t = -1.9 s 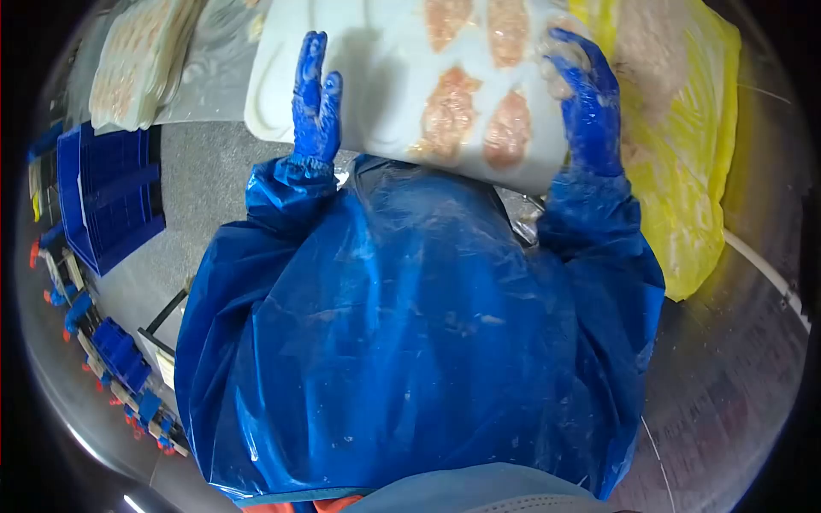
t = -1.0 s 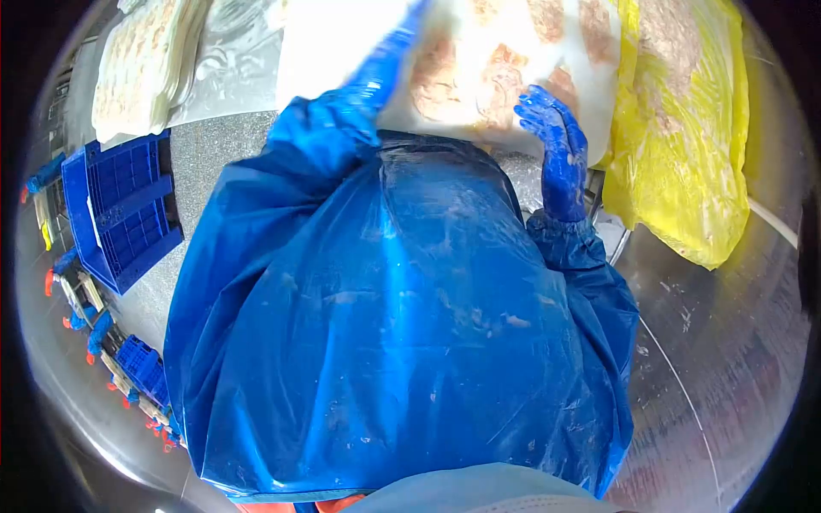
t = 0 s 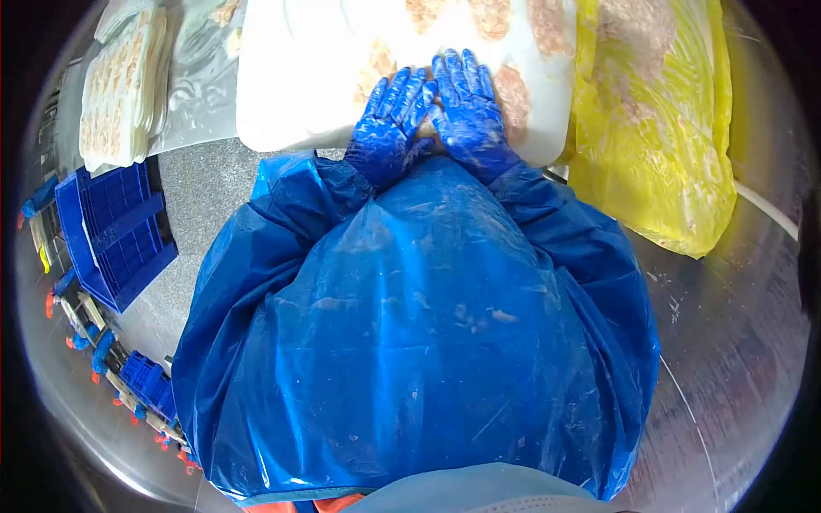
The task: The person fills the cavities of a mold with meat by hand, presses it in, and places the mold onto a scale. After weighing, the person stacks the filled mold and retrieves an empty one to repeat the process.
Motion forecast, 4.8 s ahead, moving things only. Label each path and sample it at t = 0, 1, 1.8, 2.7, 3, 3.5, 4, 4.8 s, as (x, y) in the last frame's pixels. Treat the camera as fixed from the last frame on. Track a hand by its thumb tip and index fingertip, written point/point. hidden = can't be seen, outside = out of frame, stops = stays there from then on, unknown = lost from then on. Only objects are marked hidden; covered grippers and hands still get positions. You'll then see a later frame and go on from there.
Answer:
handful of minced meat: hidden hidden hidden (604, 46) outside (371, 37) (304, 90) (304, 90)
left hand: (436, 143)/(438, 87) (436, 130)/(439, 97) (496, 99)/(480, 44) (372, 96)/(360, 53) (260, 107)/(244, 79) (356, 76)/(347, 32) (279, 78)/(282, 39) (349, 109)/(334, 63)
right hand: (434, 104)/(443, 56) (630, 98)/(615, 83) (637, 44)/(665, 42) (600, 52)/(595, 37) (445, 11)/outside (363, 109)/(348, 92) (410, 126)/(391, 116) (587, 26)/(607, 1)

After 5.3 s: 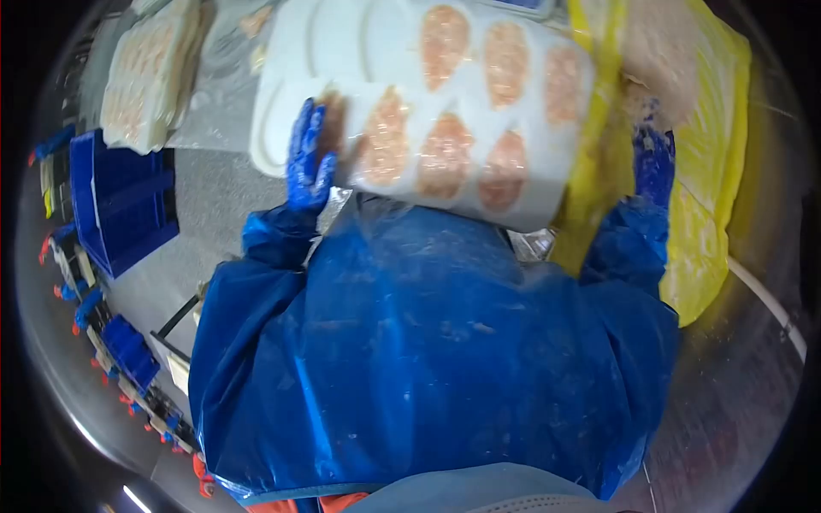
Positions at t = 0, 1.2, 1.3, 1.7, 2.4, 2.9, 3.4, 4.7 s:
handful of minced meat: (638, 103) (397, 38) stops
small scrap of meat: (255, 21) (255, 21) (255, 21) (255, 21) (279, 17) (338, 33) stops
left hand: (334, 151)/(320, 110) (372, 28)/outside (375, 37)/(364, 3) (416, 45)/outside (280, 23)/(277, 7) (307, 22)/(307, 1) outside (397, 12)/outside
right hand: (638, 127)/(636, 114) (410, 94)/(422, 62) (390, 88)/(398, 55) (418, 89)/(420, 58) (478, 132)/(486, 108) (402, 108)/(404, 80) (422, 119)/(428, 91) (641, 112)/(640, 98)

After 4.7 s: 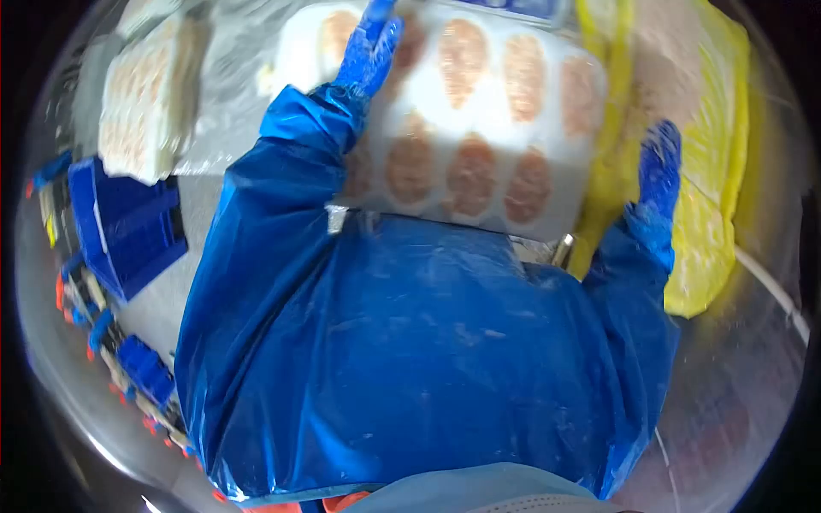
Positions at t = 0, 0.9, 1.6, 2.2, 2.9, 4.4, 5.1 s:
handful of minced meat: hidden hidden (631, 116) (398, 97) (304, 148) stops
left hand: (401, 26)/outside (367, 58)/(360, 16) (361, 57)/(354, 17) (218, 128)/(220, 104) (318, 123)/(306, 76) (305, 156)/(279, 117) unknown
right hand: (643, 107)/(641, 93) (467, 123)/(451, 105) (627, 125)/(637, 105) (376, 132)/(375, 94) (343, 166)/(338, 150) (318, 60)/(333, 17) (382, 15)/outside

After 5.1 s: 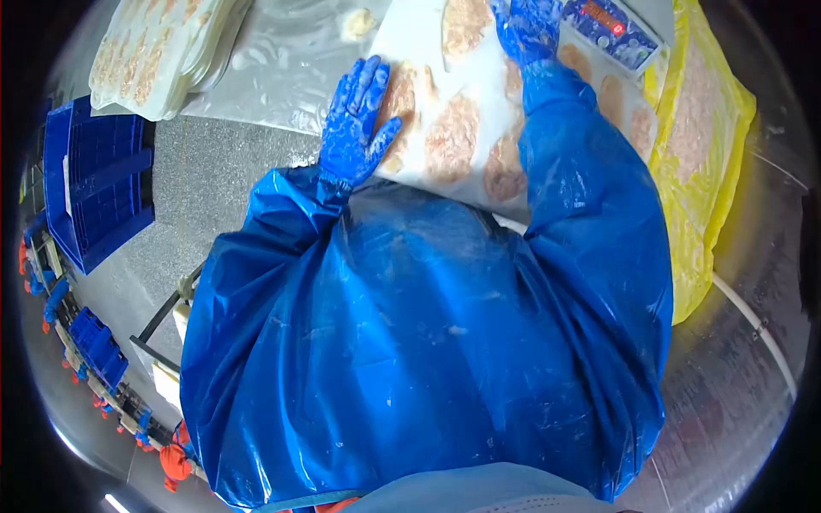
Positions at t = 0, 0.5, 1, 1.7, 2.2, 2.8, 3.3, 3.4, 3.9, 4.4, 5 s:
right hand: (496, 9)/outside (503, 16)/outside (461, 8)/outside (431, 80)/(427, 57) (506, 30)/(503, 19) (490, 24)/(487, 14) (432, 78)/(445, 37) (470, 74)/(488, 38) (441, 205)/(474, 152) (485, 151)/(519, 109) (640, 141)/(658, 126)

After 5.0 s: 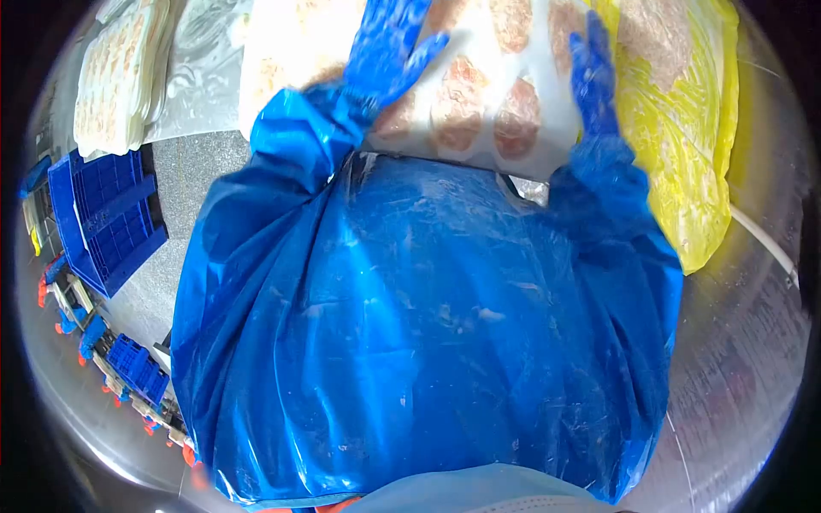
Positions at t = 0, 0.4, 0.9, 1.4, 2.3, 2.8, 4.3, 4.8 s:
white plastic mold tray: (413, 45) (413, 45) (413, 45) (413, 45) (413, 49) (416, 44) (241, 54) (125, 60)
left hand: (441, 37)/outside outside outside (427, 2)/outside (266, 42)/(255, 22) (252, 136)/(223, 126) (127, 180)/(132, 153) (75, 168)/(76, 162)
right hand: (572, 37)/(590, 13) (627, 34)/(624, 21) (709, 108)/(719, 96) (594, 25)/(601, 9) (535, 31)/outside (577, 14)/outside outside/(358, 3) unknown

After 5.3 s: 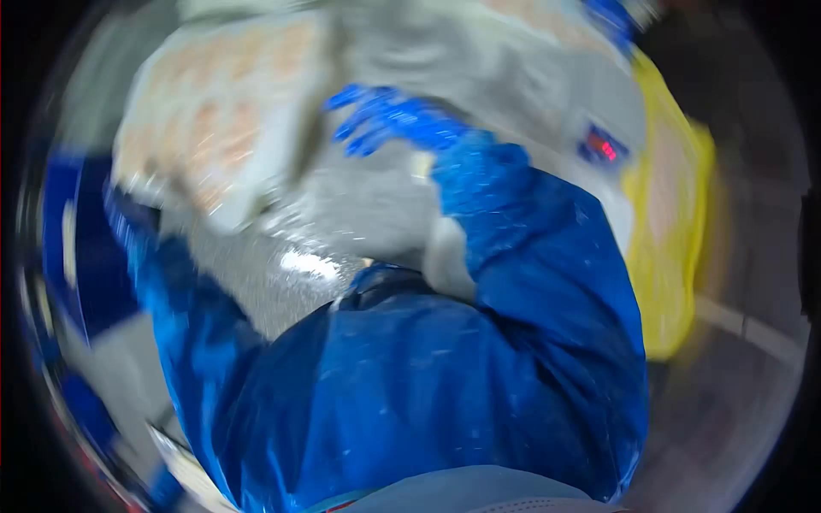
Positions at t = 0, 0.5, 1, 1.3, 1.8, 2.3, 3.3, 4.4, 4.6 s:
handful of minced meat: hidden hidden (637, 210) (631, 205) (585, 192) (525, 179) stops
handful of minced meat: hidden hidden hidden hidden hidden hidden hidden (652, 222) (621, 195)
left hand: (125, 187)/(133, 169) (492, 243)/(494, 207) (449, 227)/(433, 201) (447, 227)/(433, 201) (518, 166)/(512, 133) (492, 188)/(488, 152) (539, 175)/(543, 145) (510, 161)/(513, 132) (529, 158)/(525, 132)
right hand: (370, 90)/(340, 108) (637, 220)/(648, 210) (633, 211)/(636, 200) (630, 211)/(626, 191) (549, 213)/(538, 199) (566, 223)/(551, 213) (566, 227)/(550, 216) (653, 214)/(651, 204) (627, 198)/(619, 179)

